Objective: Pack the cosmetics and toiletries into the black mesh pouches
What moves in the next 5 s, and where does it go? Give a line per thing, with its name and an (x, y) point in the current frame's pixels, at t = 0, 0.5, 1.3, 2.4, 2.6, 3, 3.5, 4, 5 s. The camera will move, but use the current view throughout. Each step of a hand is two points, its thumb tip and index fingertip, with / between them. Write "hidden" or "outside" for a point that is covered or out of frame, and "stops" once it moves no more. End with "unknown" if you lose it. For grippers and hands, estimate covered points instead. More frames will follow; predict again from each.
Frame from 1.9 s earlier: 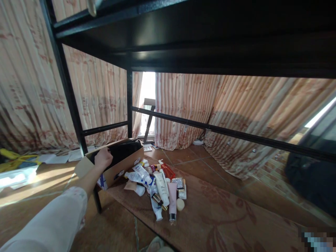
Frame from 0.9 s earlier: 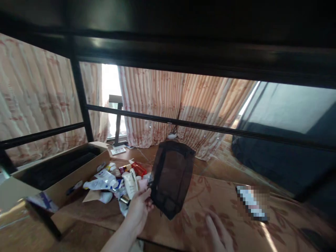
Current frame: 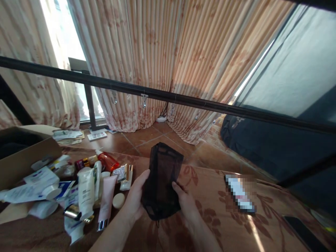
black mesh pouch: (162, 181) (161, 186) (152, 202) (157, 194) (159, 194) (159, 192) (161, 188) (163, 190) (164, 190)
left hand: (152, 173)/(157, 175) (160, 184)/(156, 189) (154, 180)/(152, 187) (141, 187)/(139, 175) (151, 201)/(151, 172) (133, 199)/(148, 176) (148, 191)/(155, 172) (137, 192)/(151, 177) (159, 194)/(159, 192)
right hand: (173, 182)/(169, 180) (168, 183)/(168, 180) (154, 194)/(152, 190) (172, 189)/(172, 179) (174, 191)/(169, 186) (184, 187)/(179, 182) (148, 207)/(142, 201) (153, 214)/(152, 208) (151, 214)/(152, 208)

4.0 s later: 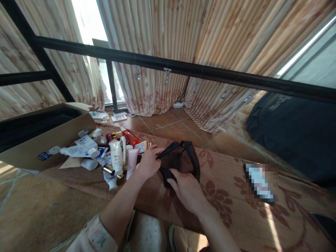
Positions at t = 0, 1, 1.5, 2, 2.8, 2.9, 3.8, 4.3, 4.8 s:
black mesh pouch: (180, 163) (180, 164) (176, 160) (175, 158) (177, 162) stops
left hand: (157, 161)/(168, 152) (176, 165)/(175, 164) (173, 158)/(172, 161) unknown
right hand: (169, 180)/(169, 176) (168, 180)/(169, 176) (170, 178)/(165, 171) (167, 176)/(168, 163) (166, 178)/(166, 172) stops

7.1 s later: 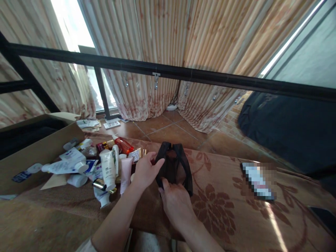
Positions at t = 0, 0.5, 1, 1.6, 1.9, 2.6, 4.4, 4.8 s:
red pump bottle: (123, 145) (123, 145) (123, 145) (123, 145) (123, 145) (123, 145) (129, 149) (133, 134)
left hand: (162, 160)/(159, 156) (161, 162)/(162, 157) (160, 157)/(158, 154) (161, 167)/(162, 158) (159, 159)/(157, 154) (129, 155)/(128, 152) (136, 144)/(129, 139) (135, 126)/(138, 128)

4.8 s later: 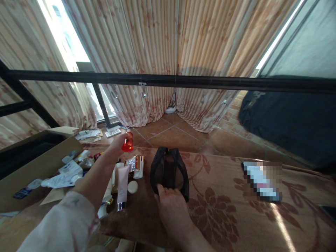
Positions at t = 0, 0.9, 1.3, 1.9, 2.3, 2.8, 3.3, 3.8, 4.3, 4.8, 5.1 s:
black mesh pouch: (169, 173) (173, 174) (175, 174) stops
red pump bottle: (128, 142) (151, 172) (158, 175) (160, 172) stops
left hand: (129, 134)/(133, 136) (146, 155)/(155, 154) (163, 164)/(164, 157) (168, 186)/(168, 170) (169, 184)/(167, 169) stops
right hand: (159, 195)/(157, 189) (159, 197)/(158, 201) (160, 198)/(157, 197) (161, 195)/(158, 194) stops

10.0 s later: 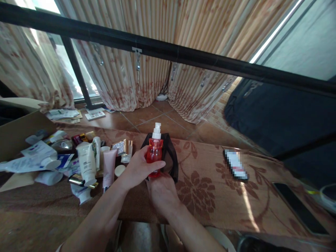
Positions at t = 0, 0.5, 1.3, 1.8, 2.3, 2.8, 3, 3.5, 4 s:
left hand: (164, 162)/(158, 157) (162, 150)/(159, 154) stops

